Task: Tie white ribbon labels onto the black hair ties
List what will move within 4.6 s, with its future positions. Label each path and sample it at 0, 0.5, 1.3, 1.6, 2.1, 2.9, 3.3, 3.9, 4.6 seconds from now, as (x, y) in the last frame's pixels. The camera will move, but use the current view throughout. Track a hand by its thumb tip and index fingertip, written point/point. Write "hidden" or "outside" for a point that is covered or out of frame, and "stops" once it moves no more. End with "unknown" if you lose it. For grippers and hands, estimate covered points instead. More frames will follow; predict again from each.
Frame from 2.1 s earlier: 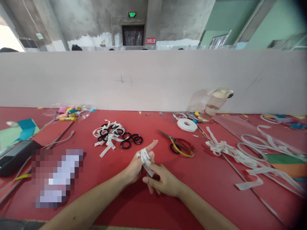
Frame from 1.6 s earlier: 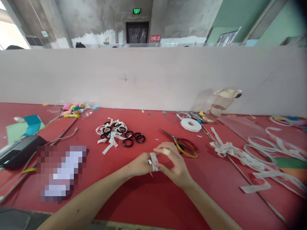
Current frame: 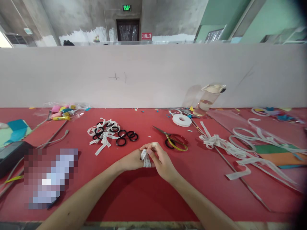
short white printed ribbon label: (146, 159) (145, 161) (141, 166) (141, 159) (145, 166) (150, 172) (147, 157) (148, 171) (141, 164)
left hand: (156, 167)/(155, 159) (155, 169)/(147, 168) (149, 167)/(151, 179) (146, 148)/(167, 174) (155, 162)/(171, 187) (162, 184)/(163, 176) (152, 159)/(147, 155) (160, 183)/(163, 176) (150, 160)/(167, 177)
right hand: (149, 148)/(147, 152) (146, 154)/(144, 153) (151, 151)/(150, 151) (152, 151)/(153, 147) (152, 147)/(155, 144) (152, 153)/(155, 149) (150, 156)/(154, 154) (153, 145)/(153, 144) (139, 145)/(132, 141)

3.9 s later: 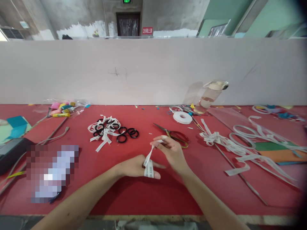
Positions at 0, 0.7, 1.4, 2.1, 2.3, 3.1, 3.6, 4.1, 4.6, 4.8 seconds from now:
short white printed ribbon label: (149, 167) (141, 160) (141, 164) (143, 174) (143, 172) (140, 161) (143, 154) (138, 148) (134, 148) (134, 146)
black hair tie: (135, 134) (134, 134) (142, 148) (139, 162) (138, 160) (138, 152) (138, 152) (132, 143) hidden hidden
left hand: (161, 179)/(163, 172) (151, 157)/(168, 173) (151, 165)/(166, 180) (156, 180)/(169, 203) (155, 180)/(166, 204) (150, 158)/(166, 176) (150, 148)/(169, 168) (140, 137)/(149, 153) (131, 132)/(146, 140) (132, 131)/(147, 138)
right hand: (153, 141)/(154, 141) (139, 142)/(132, 138) (146, 146)/(146, 146) (144, 163)/(141, 163) (144, 162)/(141, 166) (139, 147)/(138, 143) (149, 138)/(152, 136) (148, 141)/(150, 131) (141, 150)/(136, 155) (138, 151)/(134, 155)

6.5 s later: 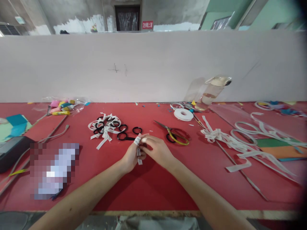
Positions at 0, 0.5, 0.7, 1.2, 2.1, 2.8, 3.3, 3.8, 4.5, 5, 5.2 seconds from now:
left hand: (143, 133)/(146, 140) (142, 131)/(141, 144) (143, 132)/(141, 145) (142, 130)/(141, 143) (139, 129)/(145, 141) (144, 132)/(143, 145) (144, 131)/(140, 143) stops

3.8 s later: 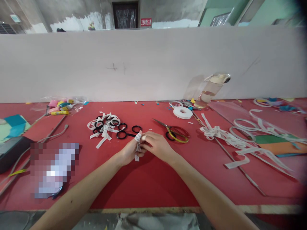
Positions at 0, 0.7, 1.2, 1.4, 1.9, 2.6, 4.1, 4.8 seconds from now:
black hair tie: (131, 135) (130, 135) (130, 135) (129, 135) (129, 135) (129, 135) (130, 136) (126, 130)
left hand: (144, 131)/(140, 142) (143, 129)/(141, 141) (142, 128)/(140, 143) (141, 128)/(140, 141) (140, 127)/(140, 141) (141, 130)/(141, 142) (144, 135)/(149, 126) (138, 130)/(142, 121)
right hand: (140, 144)/(140, 144) (141, 144)/(140, 145) (140, 142)/(142, 143) (141, 141)/(142, 142) (144, 138)/(143, 140) (141, 138)/(140, 139) (145, 137)/(144, 140) (145, 138)/(144, 142)

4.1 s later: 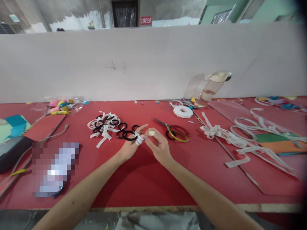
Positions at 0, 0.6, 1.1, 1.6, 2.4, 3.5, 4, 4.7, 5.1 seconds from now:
short white printed ribbon label: (139, 139) (134, 136) (138, 136) (137, 134) (133, 135) (141, 139) (139, 138) (144, 136) (142, 141)
black hair tie: (130, 135) (126, 129) (129, 131) (130, 126) (128, 129) (138, 129) (136, 129) (148, 132) hidden
left hand: (144, 135)/(149, 126) (138, 129)/(142, 120) (143, 134)/(143, 122) (138, 126)/(145, 132) (135, 124)/(150, 127) (145, 135)/(155, 135) (143, 133)/(151, 145) (140, 132)/(142, 140) (142, 138)/(142, 138)
right hand: (145, 137)/(144, 139) (145, 137)/(144, 142) (147, 136)/(147, 142) (146, 140)/(147, 145) (148, 136)/(145, 139) (145, 134)/(147, 139) (145, 137)/(143, 135) (147, 136)/(146, 136) (145, 137)/(146, 139)

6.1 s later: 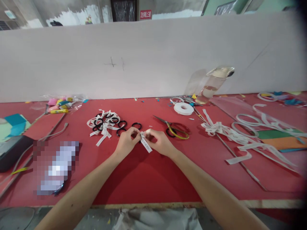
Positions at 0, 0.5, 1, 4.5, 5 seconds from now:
short white printed ribbon label: (144, 140) (143, 136) (131, 145) hidden hidden
black hair tie: hidden (149, 148) (142, 148) (156, 155) (153, 157)
long tangled white ribbon: (220, 130) (220, 130) (220, 130) (177, 123) (171, 127)
left hand: (140, 135)/(140, 135) (141, 132)/(140, 133) (131, 132)/(131, 134) (155, 159)/(156, 158) (151, 145)/(153, 144)
right hand: (143, 139)/(145, 140) (142, 140)/(140, 130) (138, 153)/(136, 142) (207, 99)/(204, 97) (135, 138)/(123, 139)

